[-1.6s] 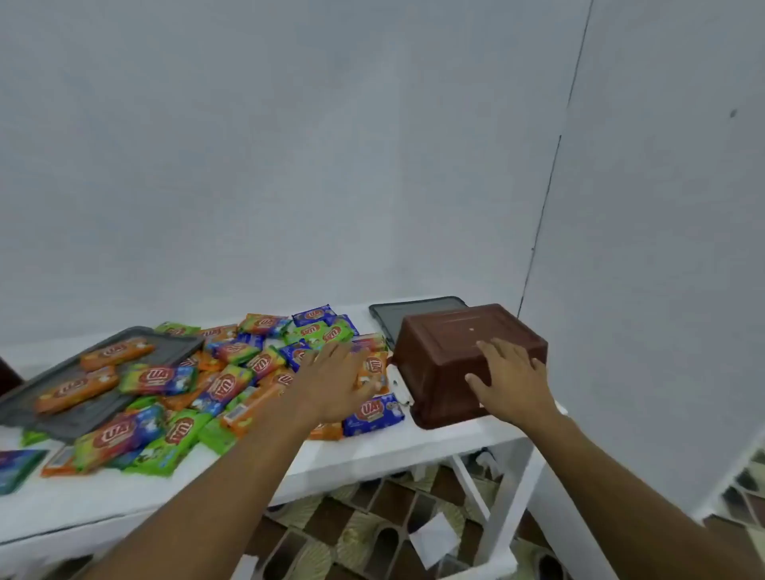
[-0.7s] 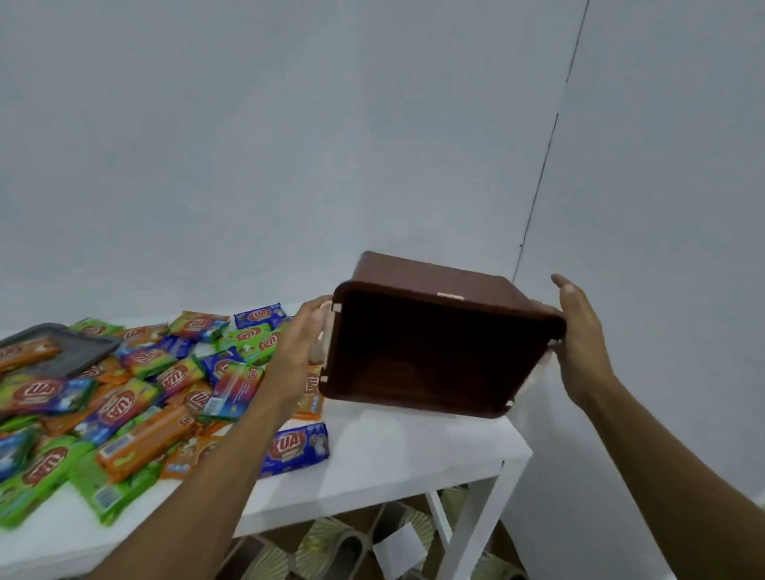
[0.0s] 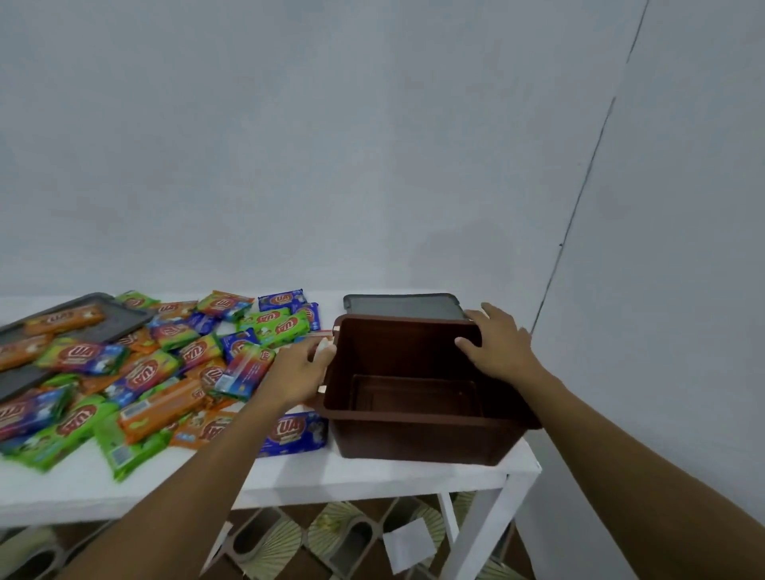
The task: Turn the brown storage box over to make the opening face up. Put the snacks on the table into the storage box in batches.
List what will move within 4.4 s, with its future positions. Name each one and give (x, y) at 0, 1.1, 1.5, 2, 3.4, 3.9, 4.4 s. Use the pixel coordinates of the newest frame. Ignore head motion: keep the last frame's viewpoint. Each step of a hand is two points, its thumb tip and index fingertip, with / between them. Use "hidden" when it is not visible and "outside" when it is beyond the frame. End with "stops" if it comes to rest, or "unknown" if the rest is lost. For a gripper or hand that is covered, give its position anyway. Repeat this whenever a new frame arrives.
orange snack packet: (206, 428) (184, 396) (228, 338) (380, 385) hidden hidden (382, 386)
blue snack packet: (293, 433) (271, 427) (335, 336) (451, 393) (443, 387) stops
orange snack packet: (164, 409) (164, 409) (164, 409) (164, 409) (174, 399) (136, 369) (305, 311)
rainbow snack packet: (245, 371) (245, 371) (245, 371) (245, 371) (242, 378) (240, 342) (412, 347)
left hand: (331, 341)/(332, 339) (177, 430)/(201, 368) (240, 320)/(245, 322) (391, 375)/(393, 367) (168, 420)/(178, 379) (144, 355)/(128, 361) (311, 296)/(312, 293)
right hand: (457, 337)/(468, 312) (263, 431)/(264, 411) (323, 327)/(317, 321) (457, 380)/(441, 371) (263, 383)/(224, 357) (228, 321)/(237, 317) (404, 327)/(399, 323)

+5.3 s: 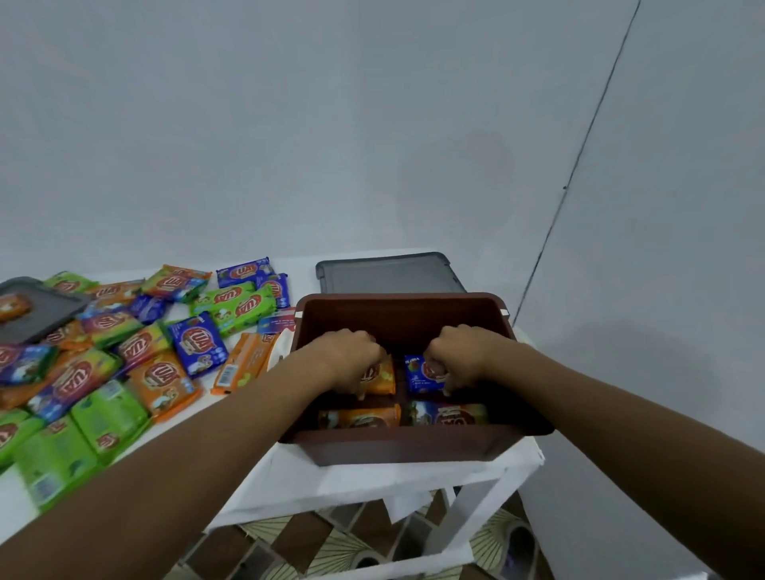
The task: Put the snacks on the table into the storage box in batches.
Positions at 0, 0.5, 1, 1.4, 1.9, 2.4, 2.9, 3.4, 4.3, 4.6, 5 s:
green snack packet: (54, 460) (54, 460) (54, 460) (43, 471) (13, 438) (140, 345) (361, 353) (372, 366) (368, 364) stops
orange snack packet: (163, 381) (163, 381) (163, 381) (159, 388) (168, 393) (270, 302) (446, 363) (437, 378) (432, 362) stops
left hand: (363, 392)/(381, 359) (326, 341)/(332, 326) (89, 467)/(125, 396) (31, 505)/(86, 425) (34, 396)/outside (155, 325)/(153, 335) (369, 346)/(377, 332) (367, 390)/(381, 343) (366, 388)/(367, 344) (301, 343)/(306, 322) (88, 455)/(140, 391)
right hand: (443, 390)/(439, 372) (389, 346)/(392, 336) (195, 371)/(187, 365) (152, 440)/(144, 388) (137, 436)/(162, 349) (251, 298)/(239, 278) (456, 351)/(434, 345) (441, 393)/(427, 350) (439, 384)/(437, 348) (369, 326)/(369, 321) (214, 364)/(211, 353)

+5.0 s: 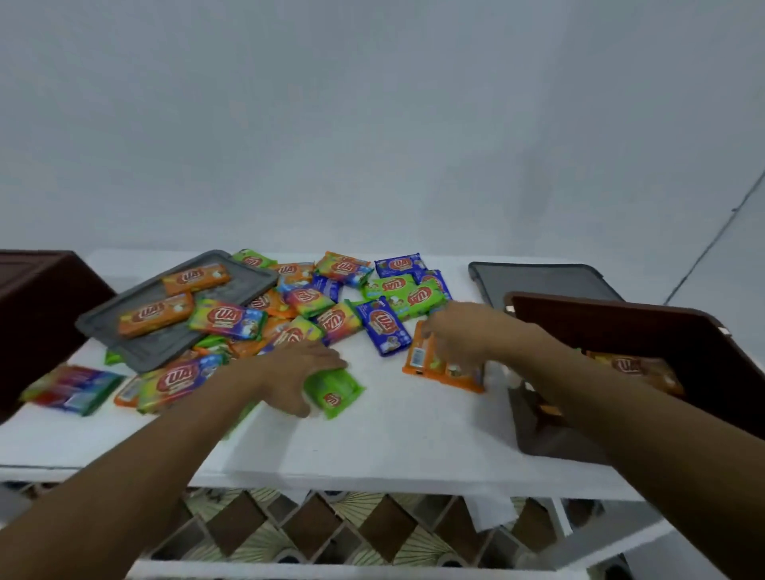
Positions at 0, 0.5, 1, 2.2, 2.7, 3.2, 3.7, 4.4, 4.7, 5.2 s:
green snack packet: (330, 389) (312, 367) (316, 358) (571, 412) stops
orange snack packet: (424, 354) (415, 354) (424, 361) (649, 421) (657, 425) stops
rainbow snack packet: (338, 321) (338, 321) (338, 321) (338, 321) (338, 321) (338, 321) (343, 331) (438, 288) (555, 300) (553, 361)
blue snack packet: (384, 325) (384, 325) (384, 325) (384, 325) (384, 325) (384, 325) (392, 331) (551, 276) (640, 341) (633, 370)
left hand: (314, 408)/(345, 360) (323, 343)/(311, 359) (329, 336)/(333, 340) (568, 406)/(573, 406) (574, 359)/(568, 353) (347, 346)/(341, 303) (334, 345)/(347, 302) (444, 315)/(442, 269) (565, 326)/(566, 276) (557, 371)/(562, 338)
right hand: (435, 344)/(422, 334) (399, 374)/(400, 338) (415, 353)/(422, 340) (669, 409)/(636, 409) (643, 367)/(616, 360) (457, 303)/(446, 299) (380, 347)/(405, 318) (524, 298)/(541, 259) (642, 373)/(631, 327) (645, 384)/(629, 350)

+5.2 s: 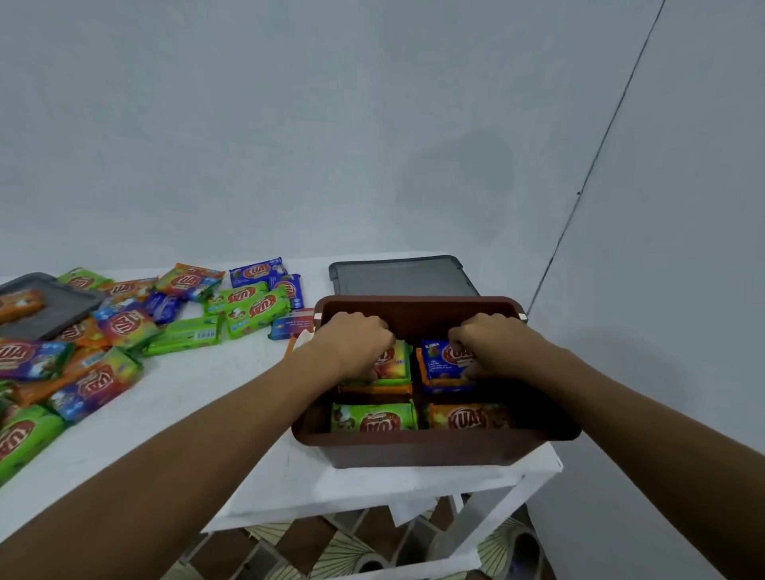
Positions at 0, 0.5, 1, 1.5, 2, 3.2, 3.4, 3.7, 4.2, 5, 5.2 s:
rainbow snack packet: (94, 384) (94, 384) (94, 384) (82, 379) outside (373, 389) (373, 410) stops
rainbow snack packet: (127, 326) (127, 326) (127, 326) (127, 326) (129, 321) (467, 411) (464, 413) (471, 412) stops
green snack packet: (182, 335) (182, 335) (182, 335) (182, 335) (182, 335) (182, 335) (182, 335) (182, 335) (182, 335) (194, 352) (167, 348)
green snack packet: (259, 310) (259, 310) (259, 310) (259, 310) (259, 310) (259, 310) (259, 310) (259, 310) (259, 310) (241, 317) (250, 315)
left hand: (378, 373)/(389, 337) (319, 327)/(323, 316) (111, 398)/(97, 352) (103, 404)/(99, 357) (32, 365)/(22, 321) (389, 375)/(397, 367) (382, 402)/(389, 392) (382, 398)/(393, 389) (364, 340)/(365, 334) (176, 369)/(190, 333) (148, 326)/(163, 328)
right hand: (460, 376)/(451, 342) (385, 313)/(381, 317) (204, 346)/(197, 338) (171, 327)/(168, 326) (128, 335)/(136, 326) (465, 400)/(452, 396) (470, 408)/(453, 399) (462, 372)/(451, 361) (441, 345)/(441, 340) (249, 333)/(231, 310) (254, 336)/(234, 297)

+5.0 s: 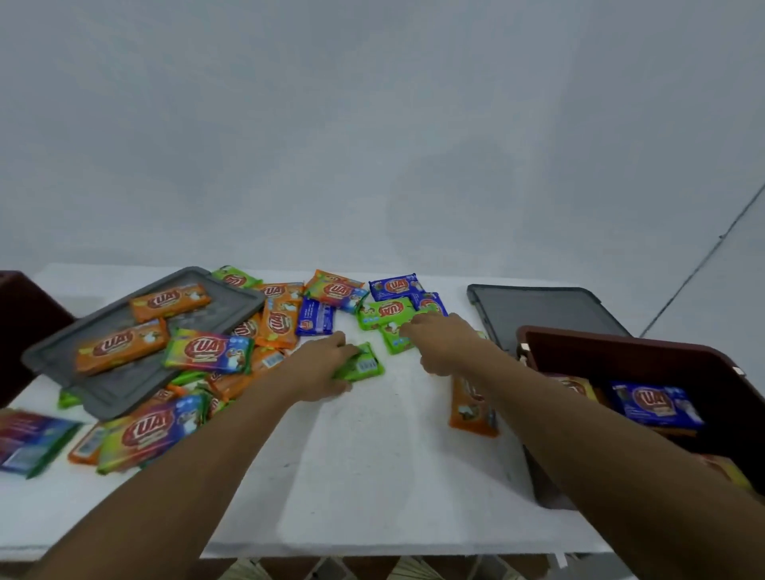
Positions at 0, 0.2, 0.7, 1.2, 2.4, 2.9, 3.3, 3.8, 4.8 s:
green snack packet: (356, 364) (336, 358) (325, 360) (420, 334) (568, 390) stops
green snack packet: (403, 334) (404, 332) (411, 341) (567, 322) (661, 397) (671, 400) stops
rainbow snack packet: (208, 350) (208, 350) (208, 350) (208, 350) (208, 350) (208, 350) (208, 350) (208, 350) (376, 345)
orange snack packet: (473, 404) (473, 404) (473, 404) (473, 404) (473, 404) (473, 404) (473, 404) (473, 404) (483, 349)
left hand: (355, 380)/(359, 344) (333, 335)/(338, 337) (338, 337)/(333, 348) (442, 362)/(434, 312) (578, 410)/(578, 358) (570, 369)/(562, 364) (381, 374)/(380, 350) (292, 378)/(275, 336) (394, 360)/(409, 316)
right hand: (426, 352)/(402, 326) (420, 355)/(397, 313) (397, 360)/(401, 320) (550, 348)/(549, 302) (664, 425)/(651, 383) (634, 381)/(621, 373) (494, 351)/(483, 345) (396, 406)/(414, 375) (454, 353)/(467, 324)

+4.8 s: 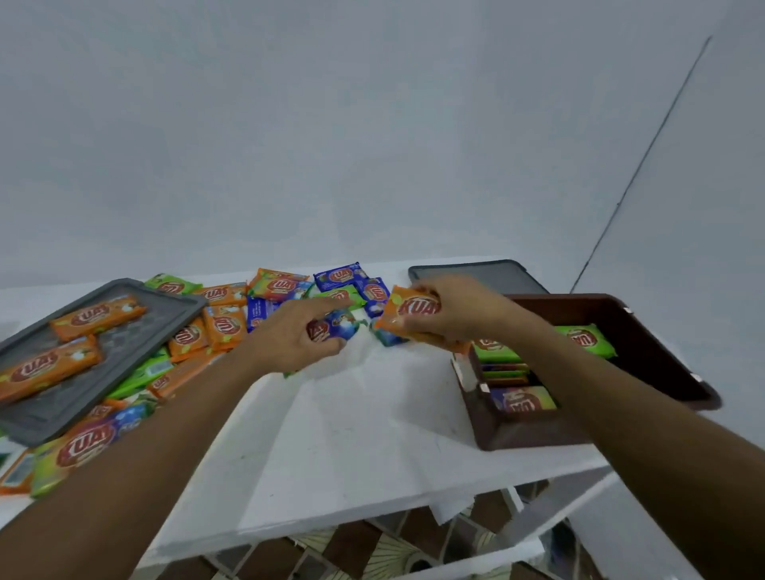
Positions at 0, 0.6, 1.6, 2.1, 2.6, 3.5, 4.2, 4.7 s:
rainbow snack packet: (325, 329) (550, 368) (527, 397) stops
orange snack packet: (421, 316) (616, 384) (617, 393) stops
green snack packet: (338, 297) (338, 297) (338, 297) (338, 297) (336, 318) (471, 273) (520, 341) (522, 337)
rainbow snack packet: (406, 326) (406, 326) (406, 326) (401, 325) (390, 297) (564, 286) (588, 338) (585, 335)
left hand: (343, 339)/(353, 297) (563, 389)/(577, 340) (405, 312)/(406, 297) (346, 319)/(348, 290) (321, 327)/(353, 300) (489, 291)/(466, 263) (533, 355)/(519, 316) (518, 359)/(521, 312)
right hand: (396, 323)/(406, 297) (609, 368)/(583, 363) (504, 287)/(495, 294) (420, 335)/(401, 312) (381, 289)/(380, 291) (566, 266)/(571, 254) (585, 339)/(577, 327) (579, 358)/(575, 324)

